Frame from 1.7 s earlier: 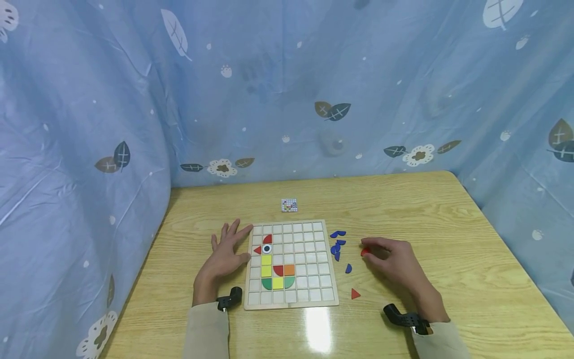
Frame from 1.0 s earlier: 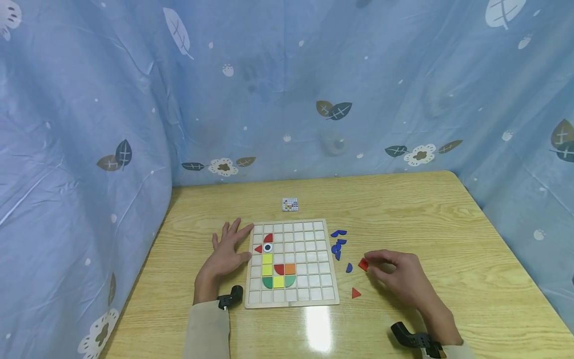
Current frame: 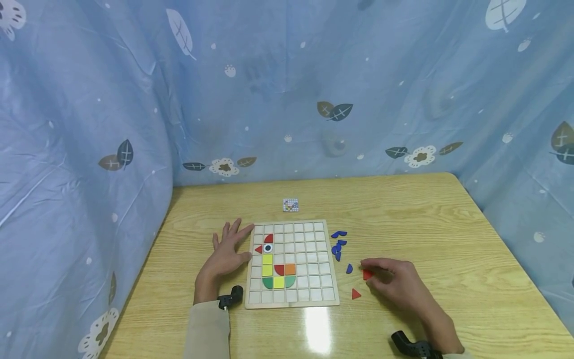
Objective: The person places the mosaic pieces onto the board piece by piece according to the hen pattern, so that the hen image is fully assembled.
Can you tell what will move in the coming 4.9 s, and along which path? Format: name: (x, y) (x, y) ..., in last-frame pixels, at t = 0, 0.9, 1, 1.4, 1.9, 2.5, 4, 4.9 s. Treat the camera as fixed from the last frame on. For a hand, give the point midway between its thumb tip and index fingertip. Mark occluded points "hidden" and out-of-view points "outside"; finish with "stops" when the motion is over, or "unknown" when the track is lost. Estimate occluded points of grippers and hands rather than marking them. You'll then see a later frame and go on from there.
red quarter-circle tile: (368, 275) (358, 269) (353, 268) (333, 263) (309, 266) (301, 268) stops
right hand: (369, 275) (359, 270) (355, 268) (331, 264) (307, 267) (299, 269) (359, 288) (354, 297)

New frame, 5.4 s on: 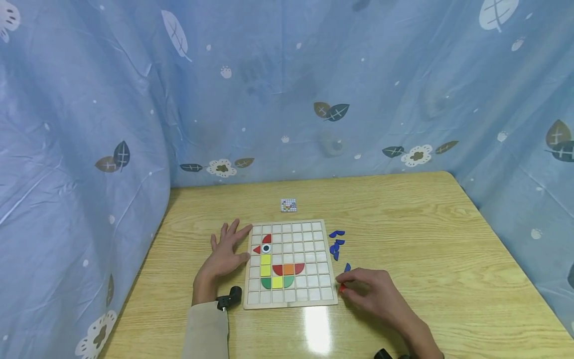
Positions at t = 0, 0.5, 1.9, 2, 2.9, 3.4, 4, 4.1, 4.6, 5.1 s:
red triangle tile: (343, 288) (306, 284) (278, 297) stops
blue semicircle tile: (347, 267) (347, 267) (347, 267) (347, 267) (347, 267) (347, 267) (350, 271) (350, 271) (328, 254) (303, 253)
right hand: (344, 290) (306, 287) (274, 304) (274, 304) (319, 279) (342, 268) (349, 273) (348, 272) (327, 257) (303, 255)

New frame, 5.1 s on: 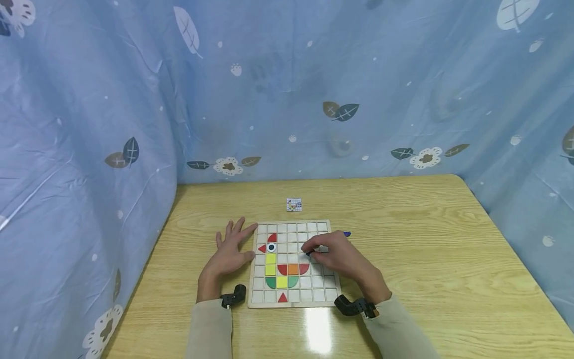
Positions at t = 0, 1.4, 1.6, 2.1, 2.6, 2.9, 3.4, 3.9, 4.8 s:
blue semicircle tile: (342, 258) (342, 258) (342, 258) (343, 259) (347, 265) (344, 264) (343, 264) (331, 249) (313, 247)
right hand: (308, 256) (342, 252) (354, 253) (342, 263) (353, 268) (343, 268) (341, 267) (329, 251) (311, 248)

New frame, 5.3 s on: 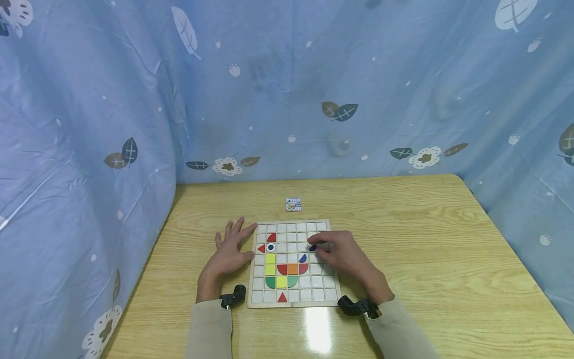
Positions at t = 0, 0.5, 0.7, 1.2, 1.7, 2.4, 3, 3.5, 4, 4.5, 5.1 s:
blue semicircle tile: (345, 242) (345, 242) (345, 242) (345, 242) (345, 242) (333, 246) (314, 258) stops
blue semicircle tile: (341, 248) (341, 248) (341, 248) (341, 248) (341, 248) (341, 248) (341, 248) (341, 248) (341, 248) (342, 249) (352, 253)
right hand: (314, 248) (357, 250) (369, 251) (352, 244) (346, 243) (335, 247) (315, 261) (312, 262) (335, 248) (343, 250) (355, 252)

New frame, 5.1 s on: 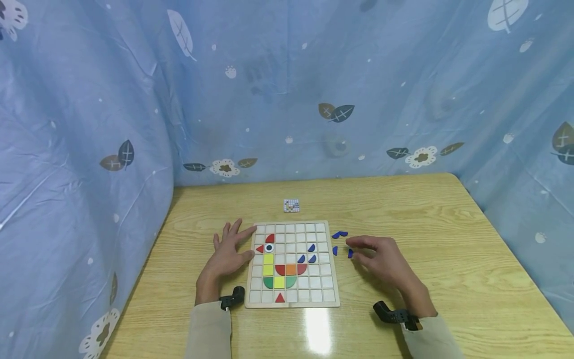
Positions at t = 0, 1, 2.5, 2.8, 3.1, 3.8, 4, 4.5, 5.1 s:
blue semicircle tile: (350, 253) (354, 258) (315, 267) stops
right hand: (353, 252) (352, 259) (311, 272) (311, 272) (309, 272) (347, 258) (356, 254) (354, 240) (345, 233)

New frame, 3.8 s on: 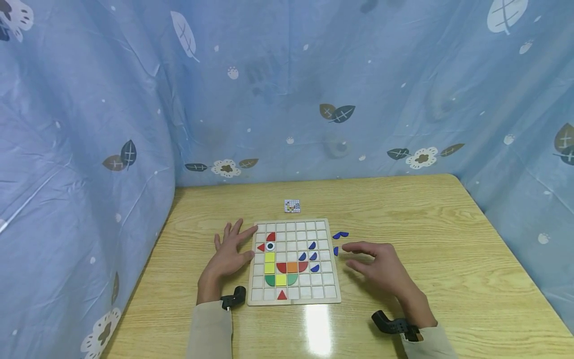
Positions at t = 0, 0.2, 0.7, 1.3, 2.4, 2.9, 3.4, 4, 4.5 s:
blue semicircle tile: (344, 234) (344, 234) (344, 234) (345, 233) (331, 242) (322, 244) stops
right hand: (347, 258) (357, 254) (355, 240) (345, 234) (333, 243) (322, 245) (327, 245) (361, 251) (355, 255)

